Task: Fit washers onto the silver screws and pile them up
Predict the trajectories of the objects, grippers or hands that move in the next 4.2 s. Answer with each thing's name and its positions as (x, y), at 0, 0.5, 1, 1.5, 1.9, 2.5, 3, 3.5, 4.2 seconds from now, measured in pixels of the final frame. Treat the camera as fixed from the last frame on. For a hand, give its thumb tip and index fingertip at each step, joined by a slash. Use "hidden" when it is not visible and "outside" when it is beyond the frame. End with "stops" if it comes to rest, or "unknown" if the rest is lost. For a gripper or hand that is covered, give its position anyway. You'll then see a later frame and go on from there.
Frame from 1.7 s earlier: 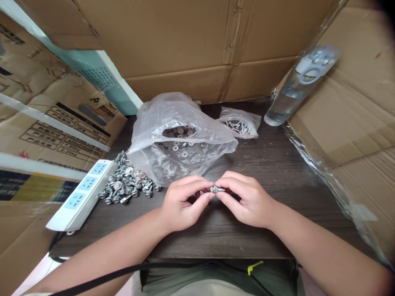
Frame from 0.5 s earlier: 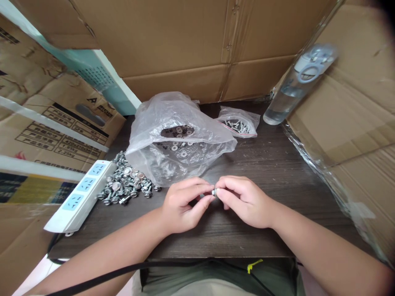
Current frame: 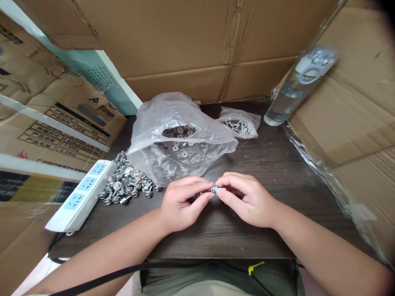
silver screw with washers: (217, 190) (216, 194) (217, 190) (217, 190) (214, 195) (169, 199) (104, 170) hidden hidden
left hand: (211, 195)/(217, 189) (213, 199)/(221, 193) (212, 195)/(219, 190) (211, 195)/(217, 190) (218, 206)/(220, 184) (173, 205)/(171, 198) (119, 167)/(114, 166) (114, 182)/(120, 186) (225, 222)/(217, 233)
right hand: (219, 192)/(216, 193) (216, 190)/(225, 206) (217, 192)/(215, 198) (218, 193)/(218, 201) (215, 196)/(216, 204) (221, 185)/(220, 191) (219, 187)/(217, 192) (218, 186)/(217, 191) (243, 155)/(253, 172)

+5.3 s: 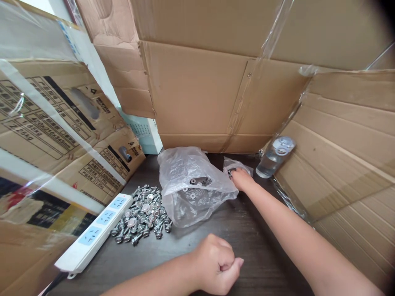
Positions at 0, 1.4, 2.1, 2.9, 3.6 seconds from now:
silver screw: hidden hidden (244, 185) (244, 227) (243, 245)
left hand: (239, 262)/(218, 270) (237, 253)/(218, 260) (235, 249)/(218, 258) (238, 245)/(221, 255) (239, 255)/(242, 249)
right hand: (229, 179)/(233, 176) (229, 178)/(233, 179) (243, 181)/(240, 182) (249, 228)/(240, 223) (225, 214)/(216, 213)

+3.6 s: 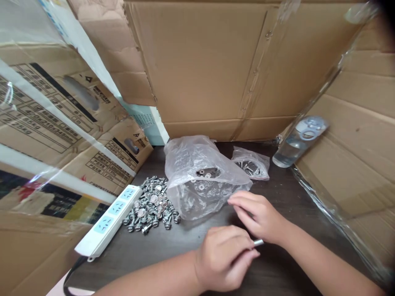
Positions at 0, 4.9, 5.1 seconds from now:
silver screw: (257, 243) (241, 219) (241, 219)
left hand: (253, 254)/(256, 249) (242, 226)/(241, 223) (242, 227)/(241, 222)

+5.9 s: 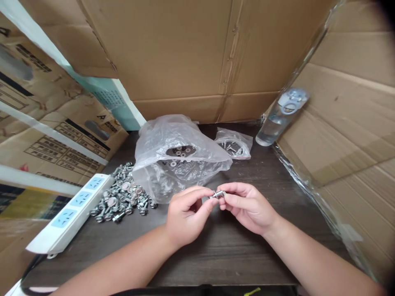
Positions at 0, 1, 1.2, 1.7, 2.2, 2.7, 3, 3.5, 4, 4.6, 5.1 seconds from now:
left hand: (216, 200)/(216, 197) (216, 196)/(219, 194) (217, 197)/(219, 194) (217, 194)/(219, 196) (218, 200)/(221, 198) (218, 200)/(221, 196) (220, 200)/(222, 196) (219, 201)/(223, 193) (217, 199)/(219, 191) (217, 199)/(221, 194) (218, 202)/(224, 191)
right hand: (226, 198)/(221, 189) (224, 200)/(219, 197) (226, 200)/(218, 196) (225, 200)/(217, 197) (228, 186)/(223, 202) (224, 196)/(223, 202) (227, 201)/(221, 193) (226, 201)/(222, 197) (229, 203)/(223, 189) (227, 197)/(223, 197) (227, 202)/(223, 198)

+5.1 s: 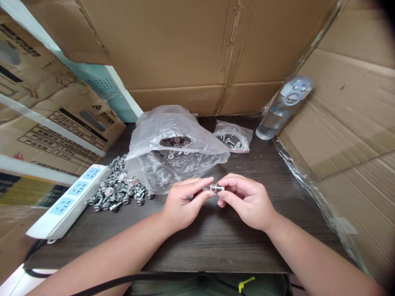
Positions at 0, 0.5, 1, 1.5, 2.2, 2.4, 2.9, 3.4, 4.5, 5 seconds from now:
left hand: (212, 193)/(218, 182) (213, 190)/(217, 183) (211, 192)/(217, 187) (214, 192)/(217, 187) (214, 194)/(218, 189) (213, 196)/(218, 191) (214, 193)/(217, 188) (213, 196)/(217, 192) (214, 191)/(217, 188) (214, 194)/(219, 191)
right hand: (220, 193)/(217, 189) (221, 194)/(216, 187) (220, 192)/(214, 192) (222, 195)/(215, 187) (221, 195)/(215, 191) (221, 189)/(219, 201) (221, 194)/(216, 191) (221, 186)/(220, 202) (219, 192)/(215, 189) (223, 185)/(219, 196)

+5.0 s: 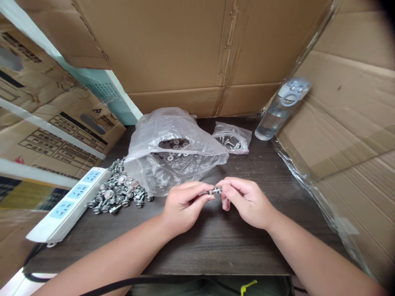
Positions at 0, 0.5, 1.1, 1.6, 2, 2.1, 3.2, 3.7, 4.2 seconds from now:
right hand: (222, 187)/(219, 198) (219, 193)/(214, 192) (220, 192)/(215, 188) (220, 188)/(225, 206) (218, 194)/(214, 189) (218, 194)/(213, 191) (219, 192)/(216, 198) (219, 192)/(215, 190) (219, 190)/(222, 204)

